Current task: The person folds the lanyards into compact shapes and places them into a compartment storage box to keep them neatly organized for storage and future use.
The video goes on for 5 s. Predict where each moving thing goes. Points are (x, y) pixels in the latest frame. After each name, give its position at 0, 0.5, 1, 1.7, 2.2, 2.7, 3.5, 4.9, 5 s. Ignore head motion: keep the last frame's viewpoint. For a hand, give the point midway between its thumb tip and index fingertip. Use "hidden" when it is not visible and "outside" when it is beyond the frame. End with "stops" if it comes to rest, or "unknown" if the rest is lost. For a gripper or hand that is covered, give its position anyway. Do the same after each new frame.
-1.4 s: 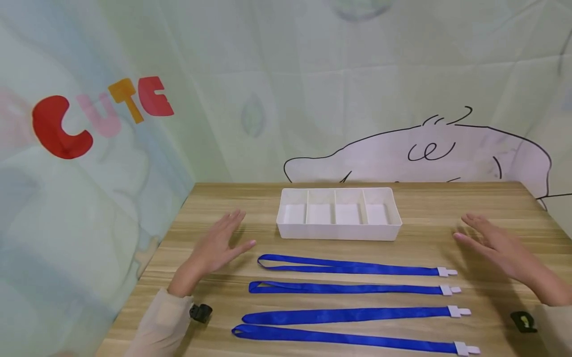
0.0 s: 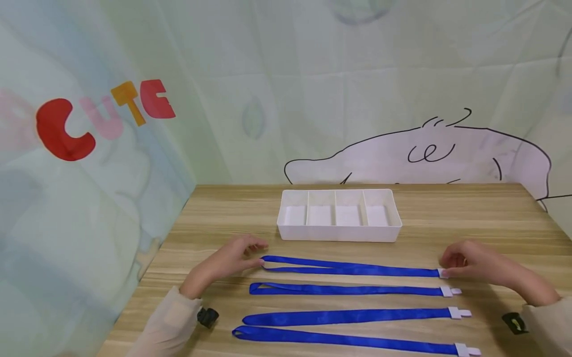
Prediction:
left hand: (256, 253) (259, 257) (257, 260) (254, 260) (253, 263) (251, 264) (251, 261) (244, 240) (244, 238)
right hand: (427, 270) (426, 273) (427, 272) (427, 272) (427, 271) (427, 271) (428, 267) (424, 251) (422, 249)

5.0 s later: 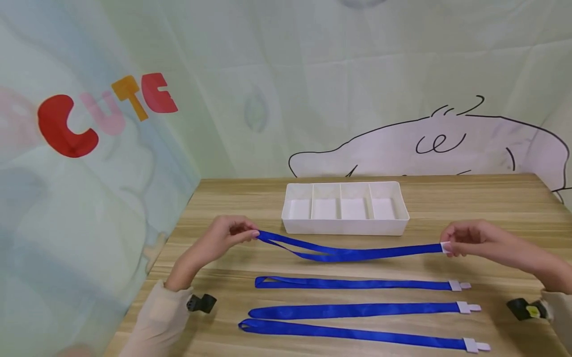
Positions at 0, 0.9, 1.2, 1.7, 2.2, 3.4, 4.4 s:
blue lanyard with white clip: (354, 255) (347, 253) (343, 255) (339, 256) (333, 250) (338, 239) (339, 234)
left hand: (248, 234) (267, 225) (274, 223) (290, 222) (303, 217) (324, 217) (327, 215)
right hand: (430, 244) (407, 232) (395, 228) (374, 224) (350, 222) (328, 217) (329, 212)

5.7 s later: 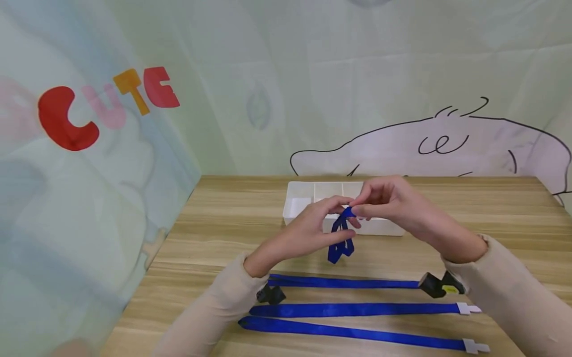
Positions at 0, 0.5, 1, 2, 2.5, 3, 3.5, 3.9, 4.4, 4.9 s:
blue lanyard with white clip: (341, 239) (337, 232) (338, 229) (353, 222) (360, 218) (364, 223) (363, 228) (362, 228) (358, 228) (357, 227)
left hand: (345, 218) (338, 223) (330, 229) (320, 234) (307, 226) (305, 228) (302, 227) (300, 222) (296, 222) (295, 214)
right hand: (342, 210) (353, 210) (360, 209) (392, 202) (406, 209) (407, 217) (407, 227) (404, 232) (401, 234) (395, 236)

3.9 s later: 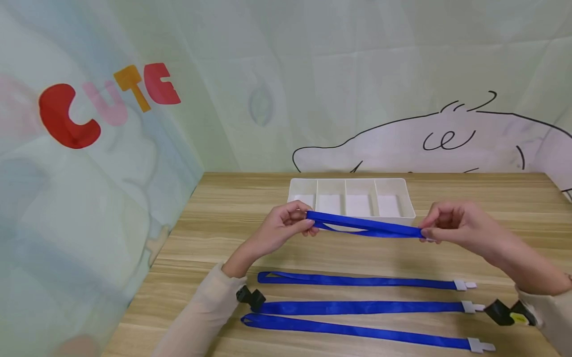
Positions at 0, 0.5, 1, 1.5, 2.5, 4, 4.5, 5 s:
blue lanyard with white clip: (365, 226) (361, 226) (360, 226) (357, 225) (354, 222) (361, 220) (359, 213) (362, 209)
left hand: (302, 220) (298, 220) (297, 212) (297, 207) (301, 205) (344, 216) stops
right hand: (409, 230) (405, 233) (399, 235) (395, 236) (386, 230) (355, 218) (352, 214) (349, 216)

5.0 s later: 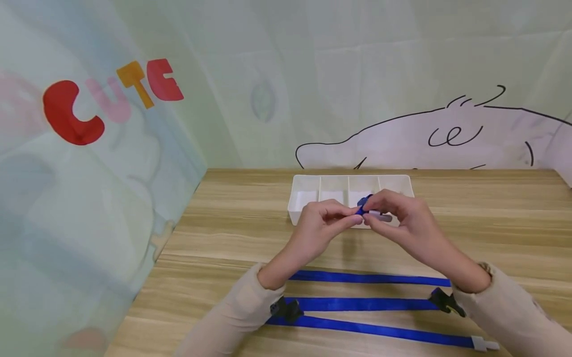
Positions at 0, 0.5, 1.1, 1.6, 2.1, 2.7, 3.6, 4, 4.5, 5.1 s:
blue lanyard with white clip: (365, 206) (362, 208) (361, 211) (359, 222) (366, 224) (368, 222) (366, 216) (365, 216) (364, 214) (359, 213)
left hand: (349, 217) (348, 216) (352, 221) (355, 220) (344, 225) (336, 220) (334, 210) stops
right hand: (352, 214) (348, 214) (350, 215) (359, 220) (370, 220) (381, 220) (378, 219) (376, 218) (375, 218) (370, 219)

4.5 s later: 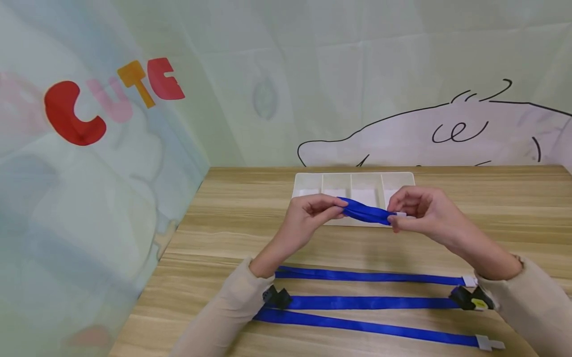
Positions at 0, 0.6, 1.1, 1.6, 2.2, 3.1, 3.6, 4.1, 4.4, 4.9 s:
blue lanyard with white clip: (366, 212) (361, 212) (357, 211) (357, 210) (362, 210) (365, 209) (366, 208) (368, 203) (363, 199) (362, 197)
left hand: (332, 207) (333, 206) (333, 204) (336, 207) (345, 207) (351, 210) (351, 213) (350, 208) (347, 205) (345, 206)
right hand: (377, 216) (372, 217) (367, 218) (361, 214) (358, 210) (355, 207) (355, 207) (353, 208) (350, 202) (355, 203)

